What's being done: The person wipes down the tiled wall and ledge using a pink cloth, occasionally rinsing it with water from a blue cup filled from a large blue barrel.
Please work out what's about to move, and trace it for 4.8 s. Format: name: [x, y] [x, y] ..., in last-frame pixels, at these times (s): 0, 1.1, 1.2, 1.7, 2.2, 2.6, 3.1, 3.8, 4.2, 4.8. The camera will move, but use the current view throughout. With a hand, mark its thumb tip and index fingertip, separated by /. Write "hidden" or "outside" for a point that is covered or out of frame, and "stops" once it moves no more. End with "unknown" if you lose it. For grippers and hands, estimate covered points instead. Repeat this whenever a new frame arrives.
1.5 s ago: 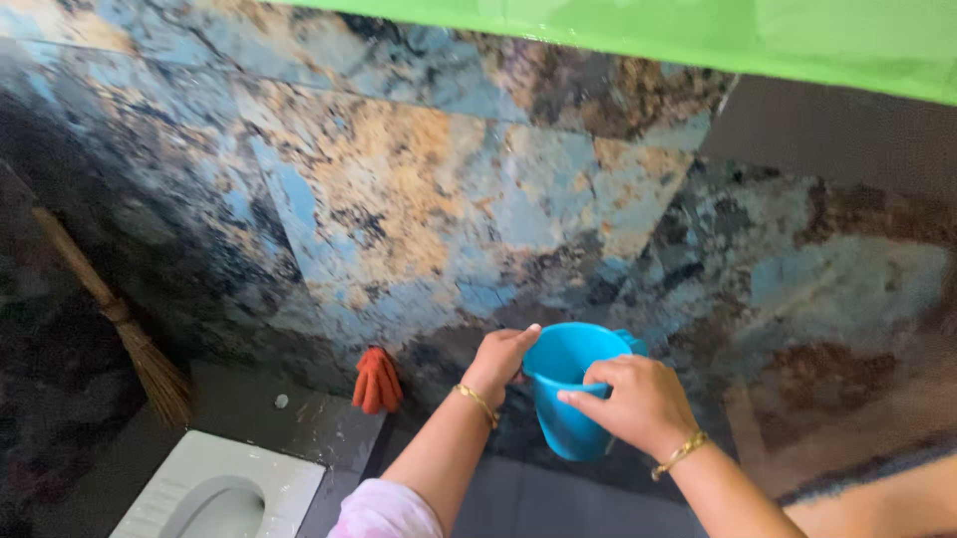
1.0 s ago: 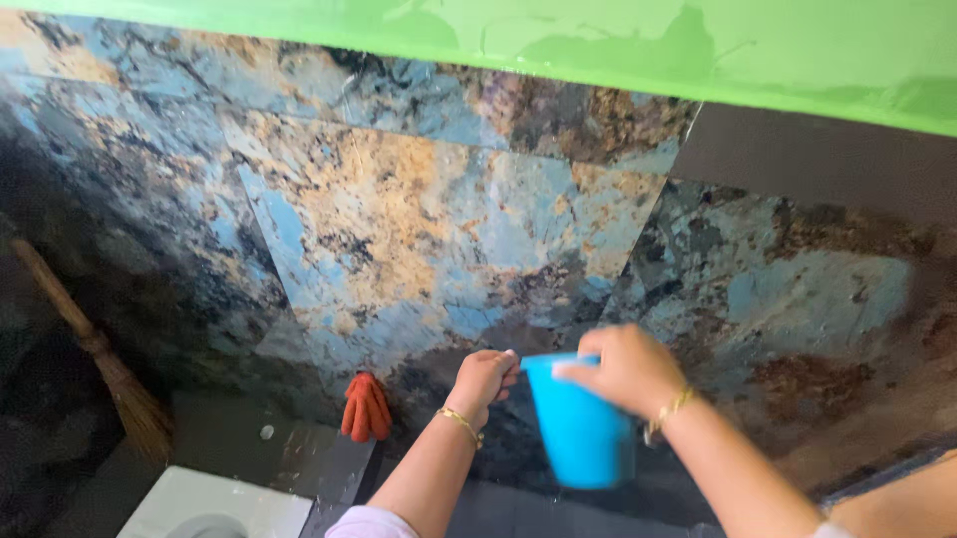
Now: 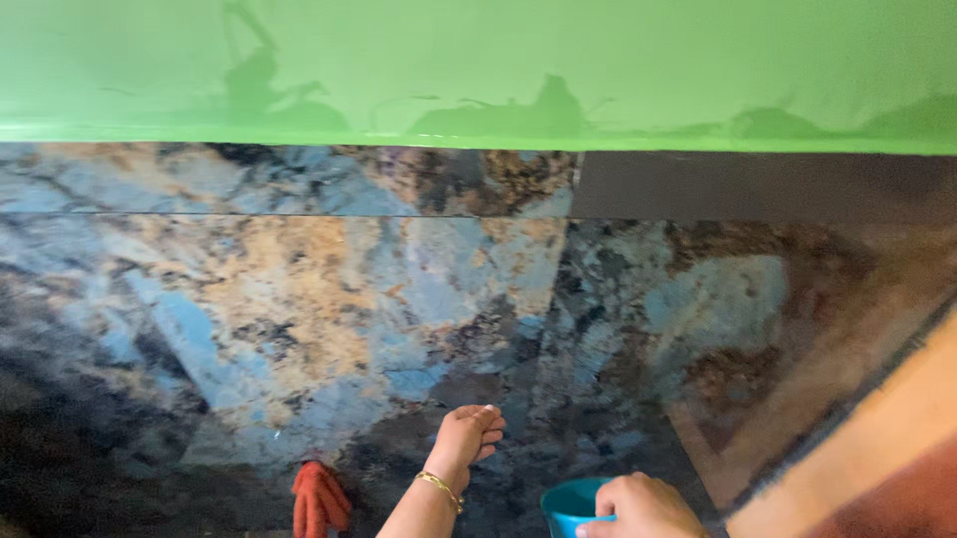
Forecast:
blue plastic mug: [579, 510] outside outside [823, 446] [841, 534] outside outside outside outside hidden
left hand: [490, 408]/[498, 414] [582, 418]/[589, 426] [589, 420]/[597, 428] [627, 431]/[634, 441] [636, 452]/[642, 461] [657, 457]/[662, 468] [686, 512]/outside outside outside unknown
right hand: [587, 528]/[609, 517] outside outside [796, 377]/[820, 384] [845, 486]/[867, 511] [813, 510]/[830, 522] outside outside outside unknown

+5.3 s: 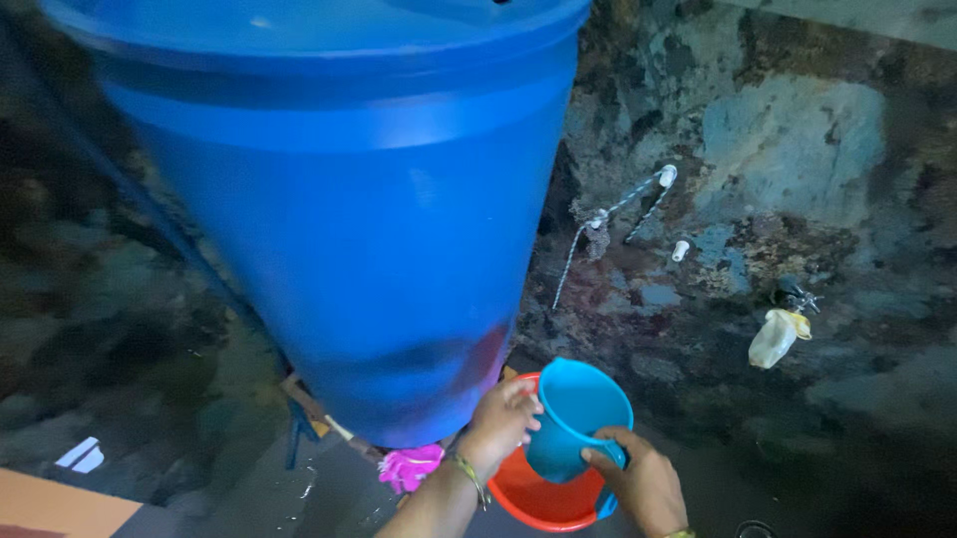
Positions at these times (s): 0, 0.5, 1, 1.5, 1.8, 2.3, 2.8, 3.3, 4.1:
blue plastic mug: [577, 420] [605, 482] [671, 511] [622, 476] [563, 440] [374, 454] outside outside hidden
left hand: [534, 396]/[537, 387] [564, 465]/[567, 461] [592, 453]/[595, 448] [566, 442]/[567, 432] [504, 416]/[489, 398] [310, 448]/[317, 439] outside outside unknown
right hand: [587, 455]/[600, 438] [605, 508]/[619, 496] [630, 516]/[644, 513] [625, 506]/[628, 495] [579, 473]/[580, 459] [415, 482]/[410, 459] outside outside unknown

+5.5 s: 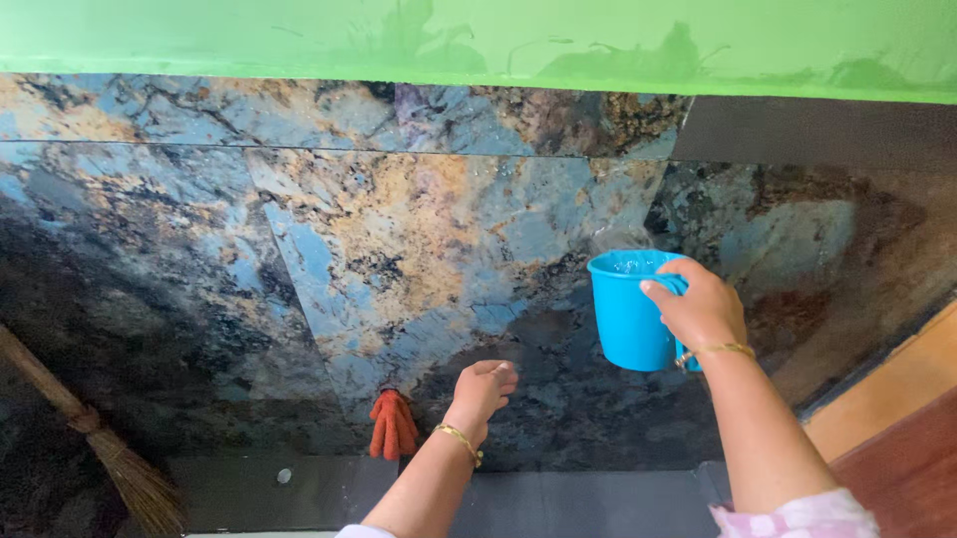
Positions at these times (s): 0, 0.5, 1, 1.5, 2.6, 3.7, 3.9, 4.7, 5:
blue plastic mug: [637, 309] [661, 474] [728, 359] [738, 454] [768, 428] [734, 503] outside outside outside
left hand: [505, 365]/[509, 364] [567, 375]/[570, 375] [588, 376]/[591, 376] [623, 366]/[625, 368] [643, 360]/[648, 372] [690, 443]/[699, 446] [724, 477]/[731, 484] outside outside
right hand: [647, 289]/[662, 278] [671, 467]/[676, 456] [722, 324]/[734, 316] [724, 420]/[730, 411] [739, 403]/[741, 392] [741, 537]/outside outside outside outside

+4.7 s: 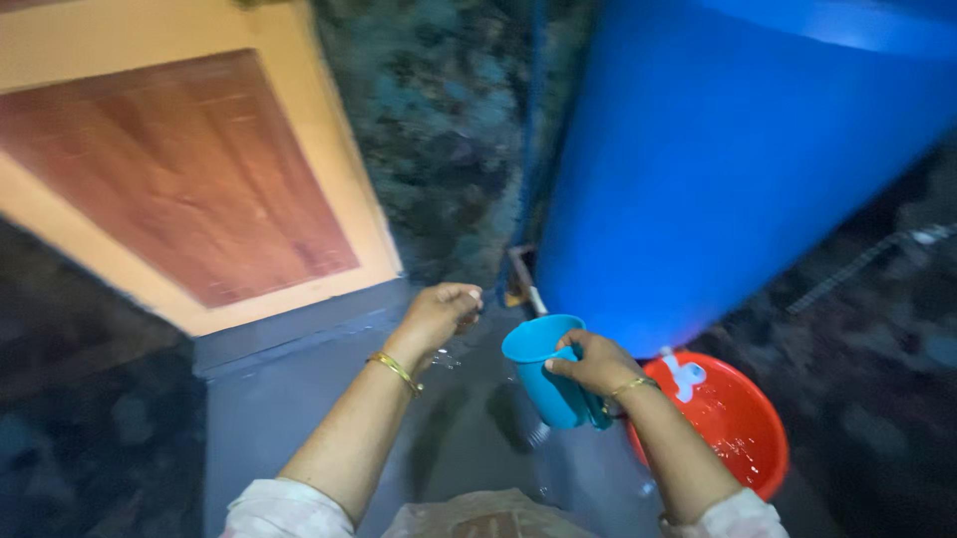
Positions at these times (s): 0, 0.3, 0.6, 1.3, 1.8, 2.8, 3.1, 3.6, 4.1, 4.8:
blue plastic mug: [552, 371] [666, 405] [735, 444] [733, 455] [746, 440] [747, 392] hidden hidden hidden hidden
pink cloth: [606, 368] [606, 368] [606, 368] [606, 368] [606, 368] [622, 377] [545, 352] [421, 414] [168, 534] outside
left hand: [476, 296]/[483, 298] [582, 293]/[585, 294] [657, 316]/[656, 320] [642, 310]/[645, 312] [615, 299]/[624, 303] [558, 347]/[561, 346] [551, 351]/[530, 316] [412, 394]/[392, 372] outside outside
right hand: [552, 370]/[564, 353] [659, 411]/[668, 399] [717, 444]/[723, 441] [729, 440]/[760, 435] [678, 416]/[674, 403] [623, 361]/[624, 362] [554, 355]/[552, 355] [426, 400]/[414, 376] outside/[146, 479] outside

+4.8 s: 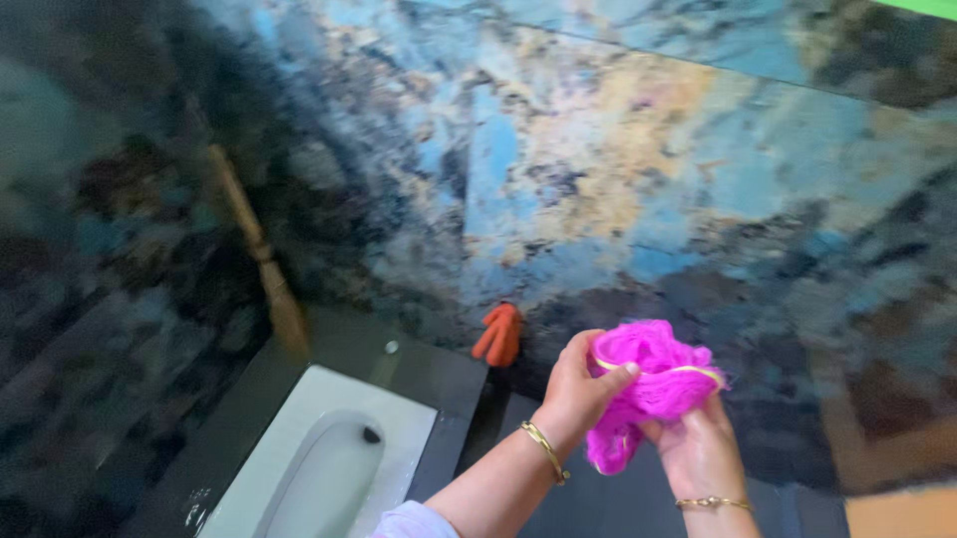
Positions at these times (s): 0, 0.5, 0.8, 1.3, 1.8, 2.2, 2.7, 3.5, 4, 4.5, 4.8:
pink cloth: [650, 384] [655, 352] [635, 358] [448, 318] [295, 268] [250, 250] [285, 134] outside outside outside outside
left hand: [635, 367]/[613, 337] [642, 344]/[632, 324] [624, 361]/[618, 346] [439, 318]/[430, 300] [297, 272]/[276, 253] [274, 258]/[251, 224] [283, 159]/[288, 124] [357, 1]/outside outside [190, 14]/[200, 10] outside
right hand: [685, 388]/[679, 362] [679, 329]/[662, 317] [649, 326]/[636, 320] [503, 325]/[497, 301] [366, 288]/[389, 252] [259, 261]/[301, 213] [309, 149]/[338, 126] [404, 6]/outside outside outside outside

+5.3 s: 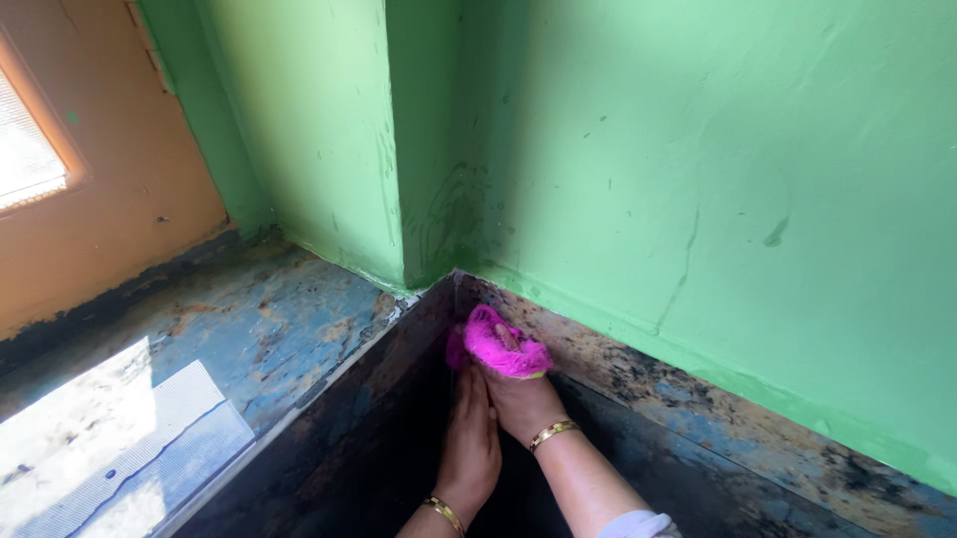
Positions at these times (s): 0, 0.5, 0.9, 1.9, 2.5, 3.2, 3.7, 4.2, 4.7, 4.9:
pink cloth: [498, 345] [552, 365] [637, 394] [730, 488] [854, 475] outside outside outside outside outside
left hand: [489, 407]/[476, 362] [551, 431]/[531, 380] [626, 466]/[607, 397] [652, 505]/[676, 457] [770, 491]/[805, 450] [821, 509]/[887, 485] outside outside outside outside
right hand: [490, 388]/[470, 338] [540, 406]/[518, 355] [613, 417]/[586, 370] [687, 496]/[682, 453] [794, 491]/[817, 451] outside outside outside outside outside

